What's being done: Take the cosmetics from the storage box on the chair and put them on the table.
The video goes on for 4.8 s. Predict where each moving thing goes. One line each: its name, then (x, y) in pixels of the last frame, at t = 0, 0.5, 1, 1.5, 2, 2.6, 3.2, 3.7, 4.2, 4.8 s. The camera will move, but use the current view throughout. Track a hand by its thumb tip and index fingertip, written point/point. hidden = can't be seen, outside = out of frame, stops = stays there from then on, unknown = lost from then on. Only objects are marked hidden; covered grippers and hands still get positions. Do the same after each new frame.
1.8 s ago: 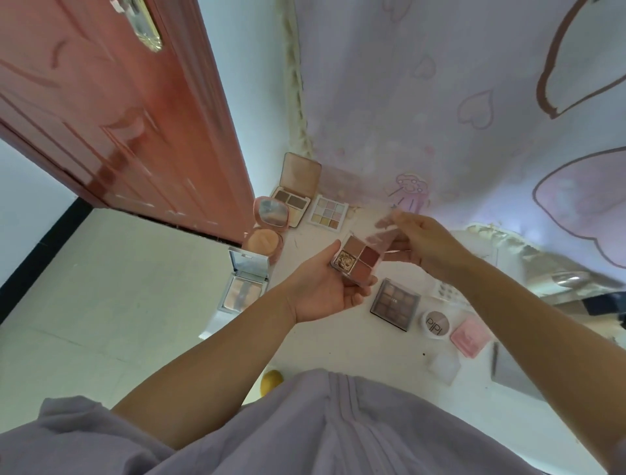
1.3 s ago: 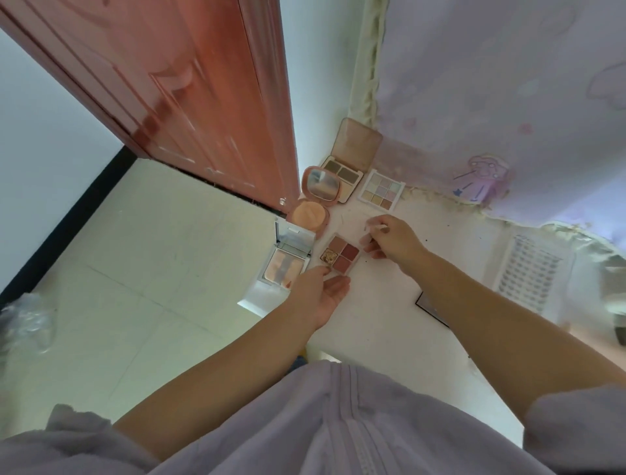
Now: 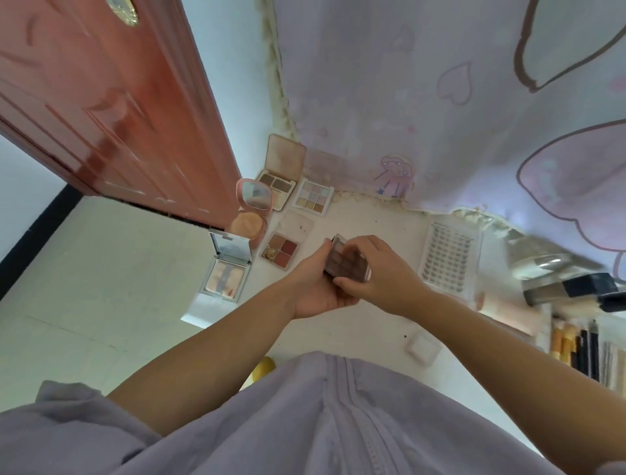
dark nine-color eyeshadow palette: (346, 261) (308, 282) (265, 306) (261, 301) stops
round three-color concealer pot: (417, 307) (417, 307) (417, 307) (411, 301) (406, 296) (377, 266) (366, 190) (360, 196) stops
round clear lid with black logo: (418, 305) (418, 305) (418, 305) (415, 298) (411, 291) (398, 256) (392, 193) (385, 202) stops
clear false eyelash box: (450, 259) (450, 259) (450, 259) (450, 259) (450, 259) (450, 259) (450, 259) (450, 259) (443, 249) (400, 256)
left hand: (330, 239)/(365, 258) (295, 254)/(333, 281) (234, 311)/(250, 318) (306, 312)/(316, 323) (400, 320)/(396, 287) (387, 272)/(377, 277) (374, 195)/(360, 180) (366, 201)/(353, 178) (454, 254)/(423, 234) (417, 257)/(399, 238)
right hand: (335, 279)/(340, 250) (334, 231)/(326, 239) (289, 272)/(287, 277) (370, 272)/(367, 270) (395, 287)/(409, 296) (391, 257)/(386, 244) (380, 195)/(389, 194) (409, 207)/(408, 203) (474, 249)/(463, 246) (409, 242)/(391, 234)

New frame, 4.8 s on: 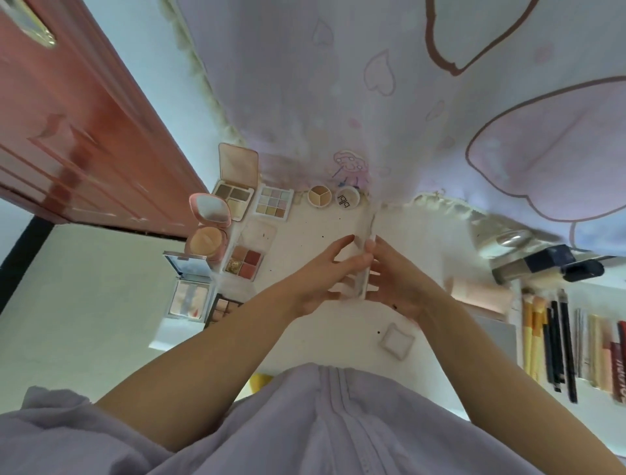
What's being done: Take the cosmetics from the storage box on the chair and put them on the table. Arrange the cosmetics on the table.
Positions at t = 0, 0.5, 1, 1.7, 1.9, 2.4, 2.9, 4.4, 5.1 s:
pink blush compact: (418, 308) (418, 308) (418, 308) (418, 310) (412, 298) (320, 321) (264, 328) stops
small clear square compact with white powder: (397, 341) (397, 341) (397, 341) (397, 341) (397, 341) (397, 341) hidden (324, 333) (285, 343)
left hand: (373, 255)/(358, 235) (270, 240)/(275, 238) (269, 236)/(268, 237) (400, 303)/(403, 294) (401, 280)/(410, 303) (310, 297)/(337, 318) (255, 344)/(263, 343) (317, 333)/(326, 331) (289, 356)/(292, 357)
right hand: (362, 241)/(349, 232) (383, 258)/(370, 255) (381, 254)/(379, 260) (412, 313)/(426, 302) (408, 312)/(417, 293) (341, 288)/(335, 293) (284, 291)/(281, 295) (340, 302)/(334, 304) (344, 306)/(337, 306)

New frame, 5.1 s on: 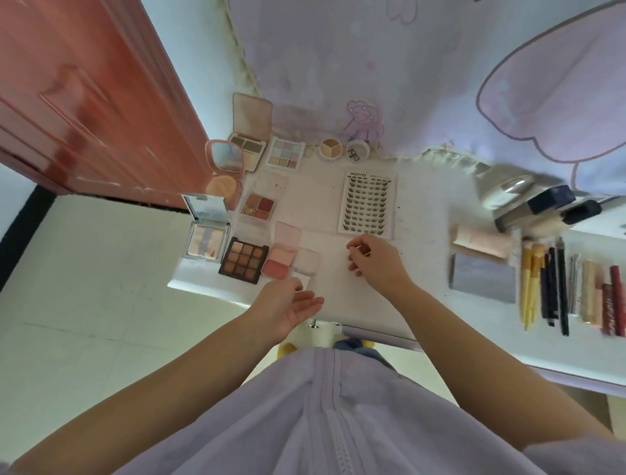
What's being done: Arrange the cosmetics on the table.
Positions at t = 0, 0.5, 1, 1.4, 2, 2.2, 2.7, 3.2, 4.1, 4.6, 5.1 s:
silver rectangular powder compact: (483, 278) (472, 277) (439, 263) (437, 231) (445, 240) (448, 238) (460, 232) (390, 263) (355, 277) stops
peach cosmetic tube: (481, 241) (481, 241) (481, 241) hidden hidden hidden hidden hidden (474, 234) (477, 225) (476, 239)
small peach tube cap: hidden hidden hidden hidden hidden hidden hidden hidden hidden (476, 206) (492, 204)
left hand: (304, 289)/(308, 288) (456, 267)/(462, 262) (436, 235)/(461, 256) (445, 232)/(444, 210) (447, 209)/(448, 205) (454, 207)/(458, 203) (457, 209)/(466, 201) (371, 281)/(380, 272) (403, 271)/(413, 278) (464, 248)/(449, 222) (468, 220)/(457, 233)
right hand: (355, 248)/(348, 248) (476, 283)/(476, 274) (458, 280)/(446, 254) (446, 206)/(443, 213) (443, 230)/(440, 207) (448, 228)/(443, 201) (468, 221)/(453, 200) (404, 232)/(395, 233) (472, 241)/(461, 219) (463, 218)/(457, 205) (473, 199)/(458, 211)

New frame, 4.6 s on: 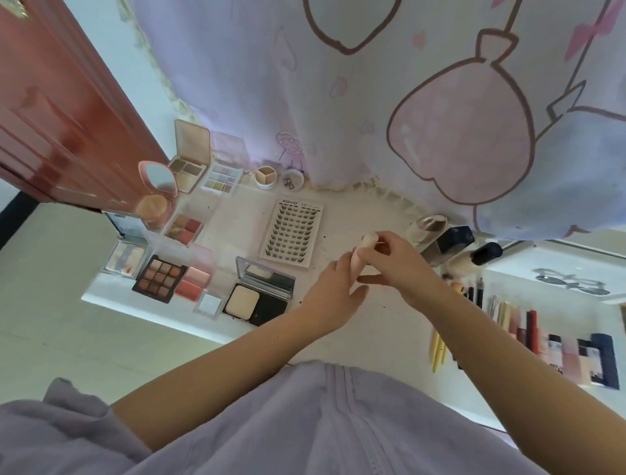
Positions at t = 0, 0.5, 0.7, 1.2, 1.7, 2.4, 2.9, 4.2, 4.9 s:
peach cosmetic tube: (360, 259) (325, 270) (300, 249) (331, 207) (343, 209) (343, 204) stops
small peach tube cap: (370, 240) (357, 239) (376, 215) (365, 220) (366, 209) (368, 204) stops
white cosmetic bottle: (420, 233) (420, 233) (420, 233) (420, 233) (419, 232) (418, 231) (388, 224) (367, 235) (402, 191)
shiny silver bottle cap: (432, 223) (432, 223) (432, 223) (432, 223) (432, 223) (420, 222) (409, 220) (409, 227) (380, 245)
left hand: (365, 281)/(357, 253) (340, 253)/(340, 265) (309, 227)/(321, 246) (333, 208)/(330, 207) (337, 199)/(334, 201) (411, 234)/(412, 221) (396, 236)/(388, 218) (388, 223)/(378, 241) (408, 202)/(400, 193)
right hand: (358, 251)/(360, 238) (351, 232)/(342, 243) (378, 212)/(364, 205) (364, 216)/(366, 215) (366, 206)/(369, 207) (441, 220)/(433, 223) (402, 194)/(407, 221) (406, 203)/(392, 218) (382, 240)/(382, 247)

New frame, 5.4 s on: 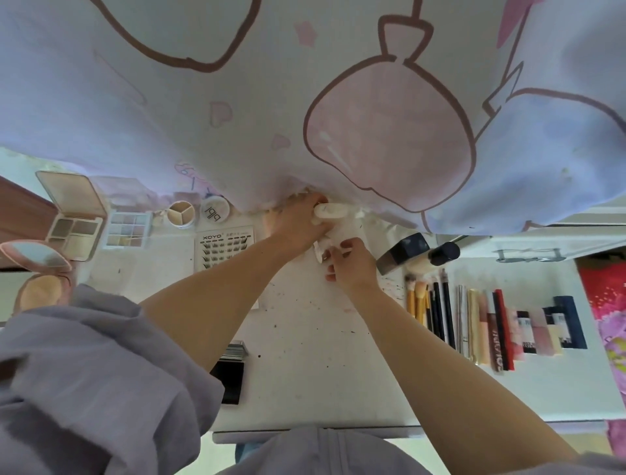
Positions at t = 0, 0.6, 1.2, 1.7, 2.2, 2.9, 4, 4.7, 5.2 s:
brown square foundation pump bottle: hidden (389, 262) (353, 297) (342, 256) (382, 207) (379, 215) stops
black square bottle cap: hidden (407, 244) (397, 291) (409, 288) (378, 261) hidden hidden (376, 244) (376, 244)
beige foundation bottle: hidden hidden hidden hidden hidden (433, 271) (378, 324) (325, 368) (312, 299)
round black cap with applicator wand: (444, 254) (444, 254) (444, 254) (444, 254) (444, 254) (446, 253) (437, 292) (441, 318) (431, 304)
left hand: (337, 227)/(328, 206) (390, 273)/(392, 247) (372, 316)/(368, 303) (353, 265)/(352, 254) (387, 218)/(380, 220) (388, 255)/(387, 247) (400, 328)/(404, 317) (364, 359)/(343, 367) (322, 308)/(328, 282)
right hand: (336, 247)/(340, 245) (404, 248)/(405, 227) (383, 303)/(405, 314) (404, 296)/(403, 284) (377, 270)/(383, 250) (455, 247)/(456, 236) (446, 291)/(419, 299) (428, 337)/(425, 330) (429, 325)/(407, 294)

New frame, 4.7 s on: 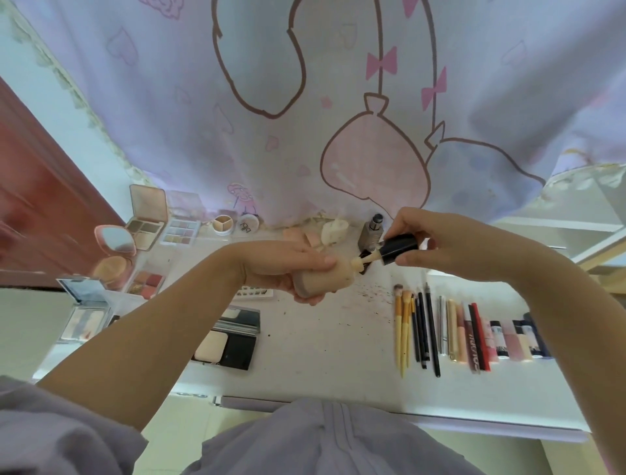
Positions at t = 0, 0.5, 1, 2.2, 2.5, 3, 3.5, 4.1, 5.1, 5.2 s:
beige foundation bottle: (324, 276) (317, 262) (319, 275) (336, 256) stops
round black cap with applicator wand: (397, 248) (401, 266) (364, 281) (352, 263) stops
yellow makeup brush with dark bristles: (398, 326) (398, 326) (398, 326) (401, 318) (398, 317) (325, 329) (276, 320) (287, 311) stops
yellow makeup brush with tan bristles: (406, 329) (406, 329) (406, 329) (408, 320) (408, 321) (369, 321) (311, 328) (314, 301) stops
thin wooden-handled makeup brush: hidden hidden hidden (407, 320) (407, 320) (407, 320) (407, 320) (399, 322) (308, 311) (309, 305)
thin black makeup brush with gold ferrule: (416, 329) (416, 329) (416, 329) (416, 329) (416, 329) (416, 329) (416, 329) (417, 326) (334, 323) (333, 323)
left hand: (347, 261)/(336, 287) (324, 268)/(330, 253) (325, 280)/(318, 266) (396, 309)/(393, 313) (389, 311)/(385, 316) (325, 322)/(318, 328) (271, 321)/(274, 318) (403, 321)/(401, 310) (307, 311)/(307, 288) (325, 309)/(315, 302)
right hand: (389, 259)/(385, 247) (398, 276)/(384, 260) (360, 286)/(361, 273) (410, 312)/(409, 319) (402, 311)/(409, 318) (363, 316)/(372, 327) (308, 314)/(318, 320) (417, 309)/(417, 311) (332, 308)/(339, 313) (343, 303)/(349, 308)

